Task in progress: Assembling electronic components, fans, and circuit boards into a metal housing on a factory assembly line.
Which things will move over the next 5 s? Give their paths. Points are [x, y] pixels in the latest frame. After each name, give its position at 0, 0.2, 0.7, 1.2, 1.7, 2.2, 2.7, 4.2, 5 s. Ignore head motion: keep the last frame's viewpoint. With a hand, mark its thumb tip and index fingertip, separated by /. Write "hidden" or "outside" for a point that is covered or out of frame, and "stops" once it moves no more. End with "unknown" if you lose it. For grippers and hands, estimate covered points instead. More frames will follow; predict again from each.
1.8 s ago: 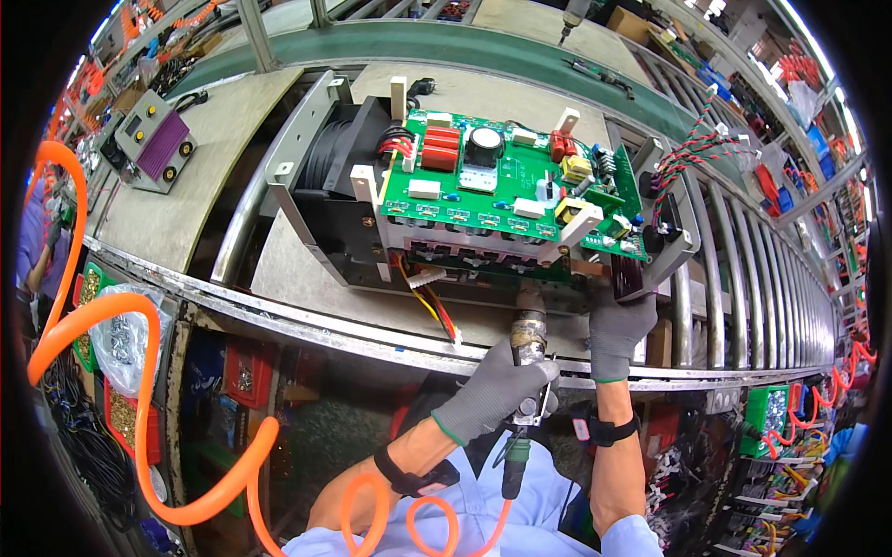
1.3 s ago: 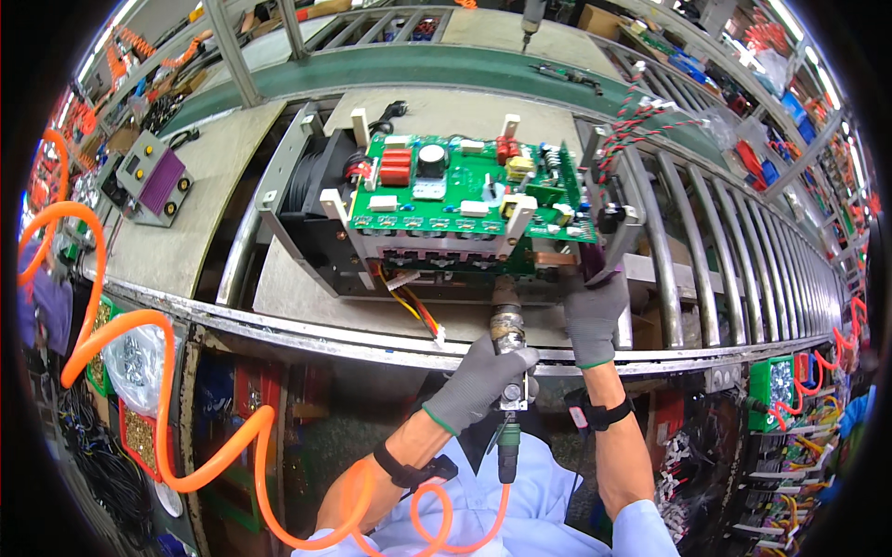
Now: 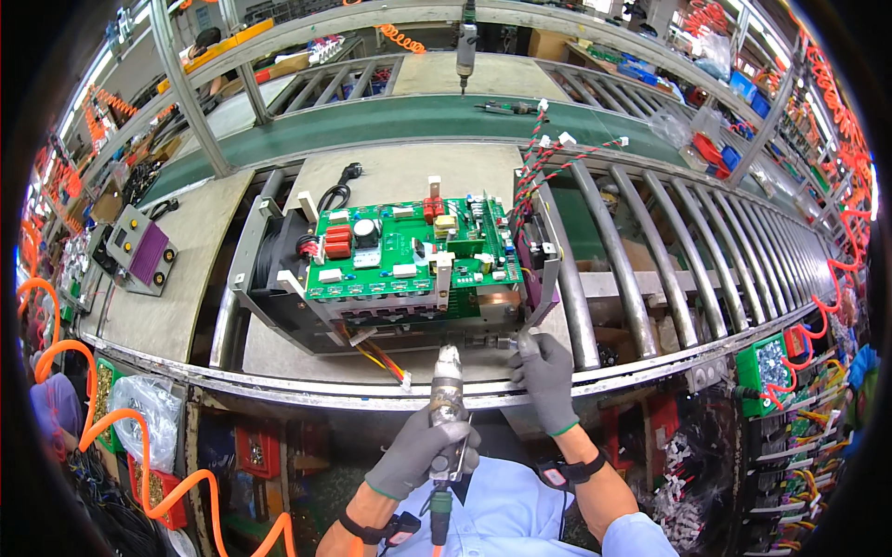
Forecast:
welder chassis with green circuit board: [401, 265] [400, 262] [398, 268] [402, 268] [401, 265] [404, 262] [408, 264] [812, 233] [812, 233]
pneumatic wrench with orange hose: [446, 418] [459, 397] [493, 372] [472, 372] [474, 373] [485, 372] [392, 459] [183, 392] [178, 392]
beige pallet board: [404, 244] [404, 244] [404, 244] [404, 244] [404, 244] [404, 244] [404, 244] [421, 237] [780, 228]
left hand: [465, 429]/[466, 422] [480, 392]/[480, 390] [494, 344]/[502, 356] [480, 341]/[490, 359] [483, 338]/[490, 353] [491, 334]/[499, 340] [409, 482]/[417, 478] [183, 383]/[195, 380] [210, 314]/[195, 323]
right hand: [520, 338]/[520, 350] [531, 330]/[547, 314] [508, 327]/[516, 317] [510, 328]/[516, 321] [511, 329]/[517, 316] [512, 323]/[520, 306] [522, 325]/[524, 303] [247, 387]/[255, 377] [596, 372]/[591, 361]

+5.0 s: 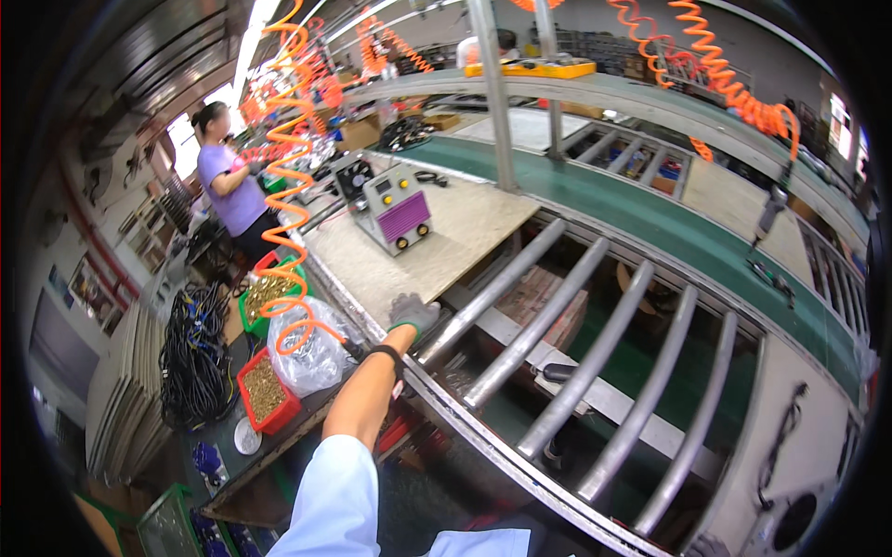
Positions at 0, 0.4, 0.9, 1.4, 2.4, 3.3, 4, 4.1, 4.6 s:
grey chassis with fan and purple panel: [383, 203] [392, 208] [463, 256] [597, 337] [683, 448] [677, 460] [664, 447] stops
beige pallet board: [411, 237] [422, 249] [495, 295] [658, 385] stops
left hand: [435, 305]/[413, 300] [464, 323]/[429, 311] [581, 439]/[548, 412] [554, 385]/[545, 368] [578, 429]/[564, 424] [570, 393]/[562, 383] [370, 434]/[361, 416] [316, 422]/[310, 408] [282, 394]/[281, 386]
right hand: outside/[690, 552] [735, 543]/[752, 528] [617, 444]/[627, 422] [642, 421]/[681, 395] [723, 505]/[731, 491] [702, 470]/[731, 437] [596, 426]/[623, 367] [608, 442]/[638, 386] [645, 449]/[663, 416]

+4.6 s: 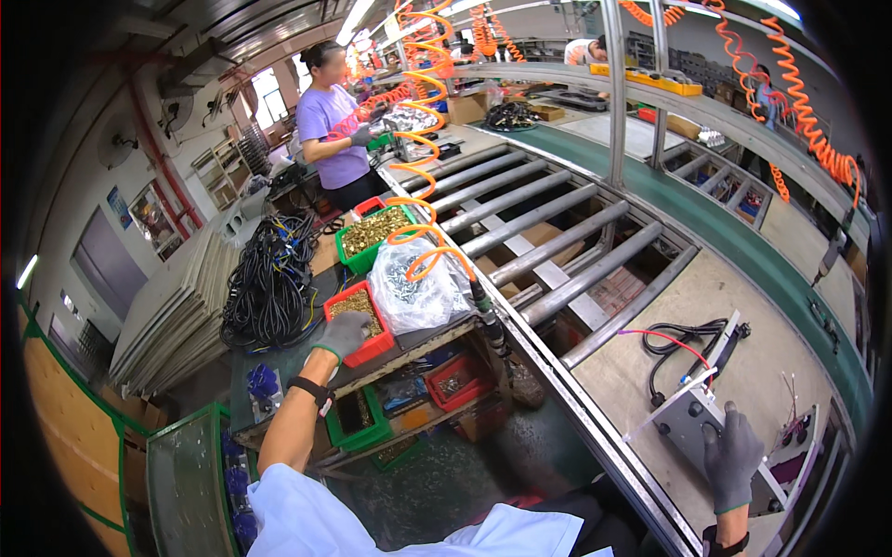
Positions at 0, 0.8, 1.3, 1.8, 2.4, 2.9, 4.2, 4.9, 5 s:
left hand: [368, 331]/[368, 323] [336, 312]/[337, 310] [487, 381]/[489, 377] [653, 478]/[658, 474] [673, 474]/[675, 469] [670, 468]/[674, 462] [660, 450]/[663, 449] [623, 467]/[621, 476] [611, 466]/[612, 475]
right hand: [711, 436]/[731, 405] [677, 386]/[691, 368] [697, 361]/[700, 352] [690, 350]/[699, 336] [714, 447]/[734, 429] unknown

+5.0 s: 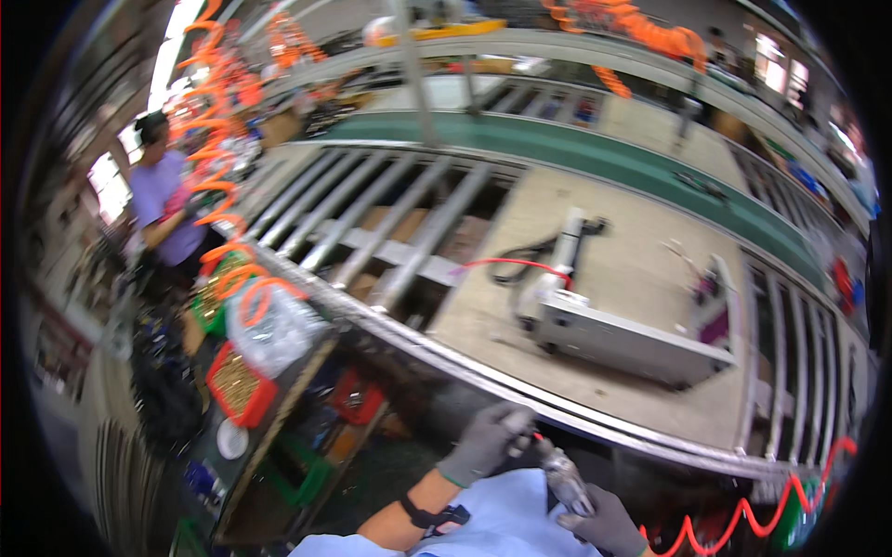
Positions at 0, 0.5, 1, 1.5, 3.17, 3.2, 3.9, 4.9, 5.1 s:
pneumatic screwdriver with red hose: [566, 482] [522, 453] [567, 442] [585, 451] [609, 455] [612, 455] [639, 467] [643, 440] [644, 439]
bunch of small white plastic spacers: hidden hidden hidden hidden [355, 381] [390, 388] [586, 383] stops
left hand: [525, 412]/[533, 419] [477, 392]/[489, 392] [272, 330]/[275, 325] [256, 327]/[257, 331] [361, 378]/[363, 387] [392, 387]/[394, 394] [565, 370]/[562, 367] [674, 302]/[671, 305] [666, 316]/[658, 319]
right hand: [557, 521]/[565, 499] [524, 492]/[526, 468] [560, 479]/[567, 458] [574, 488]/[584, 471] [591, 494]/[605, 476] [592, 493]/[607, 478] [615, 498]/[625, 488] [619, 473]/[627, 464] [620, 471]/[624, 468]

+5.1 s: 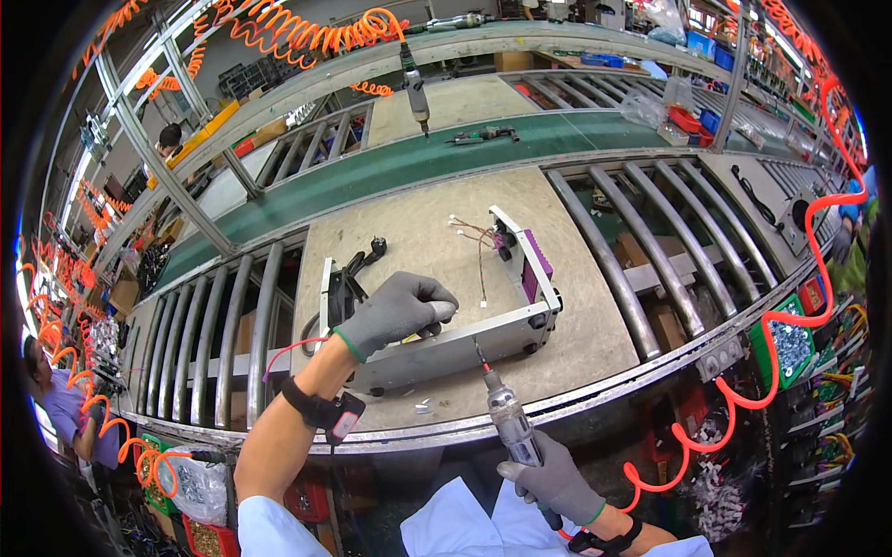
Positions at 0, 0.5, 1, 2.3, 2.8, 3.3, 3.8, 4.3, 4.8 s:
pneumatic screwdriver with red hose: [511, 423] [507, 422] [506, 426] [542, 417] [508, 468] [502, 493] [500, 481] [515, 441] [516, 428]
left hand: [451, 308]/[450, 313] [467, 329]/[462, 329] [479, 334]/[473, 335] [451, 403]/[451, 398] [452, 405]/[459, 411] [433, 446]/[442, 451] [443, 434]/[451, 441] [425, 417]/[423, 413] [417, 419]/[424, 401]
right hand: [500, 467]/[513, 456] [494, 469]/[507, 459] [499, 464]/[507, 462] [533, 452]/[540, 449] [507, 506]/[519, 484] [510, 529]/[515, 510] [501, 517]/[512, 491] [509, 474]/[518, 467] [507, 458]/[517, 457]

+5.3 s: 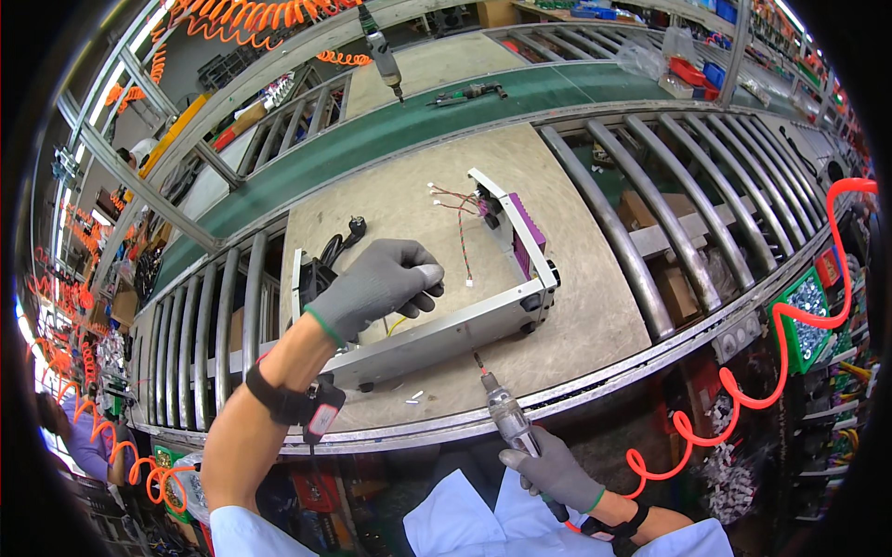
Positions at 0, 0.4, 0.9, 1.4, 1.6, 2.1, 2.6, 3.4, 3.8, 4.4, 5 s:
pneumatic screwdriver with red hose: [511, 422] [507, 425] [508, 424] [502, 423] [501, 423] [517, 437] [502, 458] [485, 475] [480, 448] [435, 436] [416, 440]
left hand: [438, 270]/[437, 281] [460, 326]/[461, 328] [462, 339]/[463, 340] [457, 337]/[459, 335] [464, 331]/[463, 333] [430, 400]/[430, 394] [428, 402]/[432, 397] [419, 427]/[425, 430] [412, 406]/[404, 397] [361, 327]/[361, 330] [387, 339]/[376, 342]
right hand: [503, 456]/[514, 451] [498, 455]/[508, 450] [503, 460]/[510, 453] [493, 451]/[501, 451] [490, 453]/[500, 450] [509, 475]/[523, 464] [498, 497]/[512, 475] [489, 514]/[502, 491] [477, 491]/[492, 477] [427, 480]/[443, 468] [411, 477]/[420, 478]

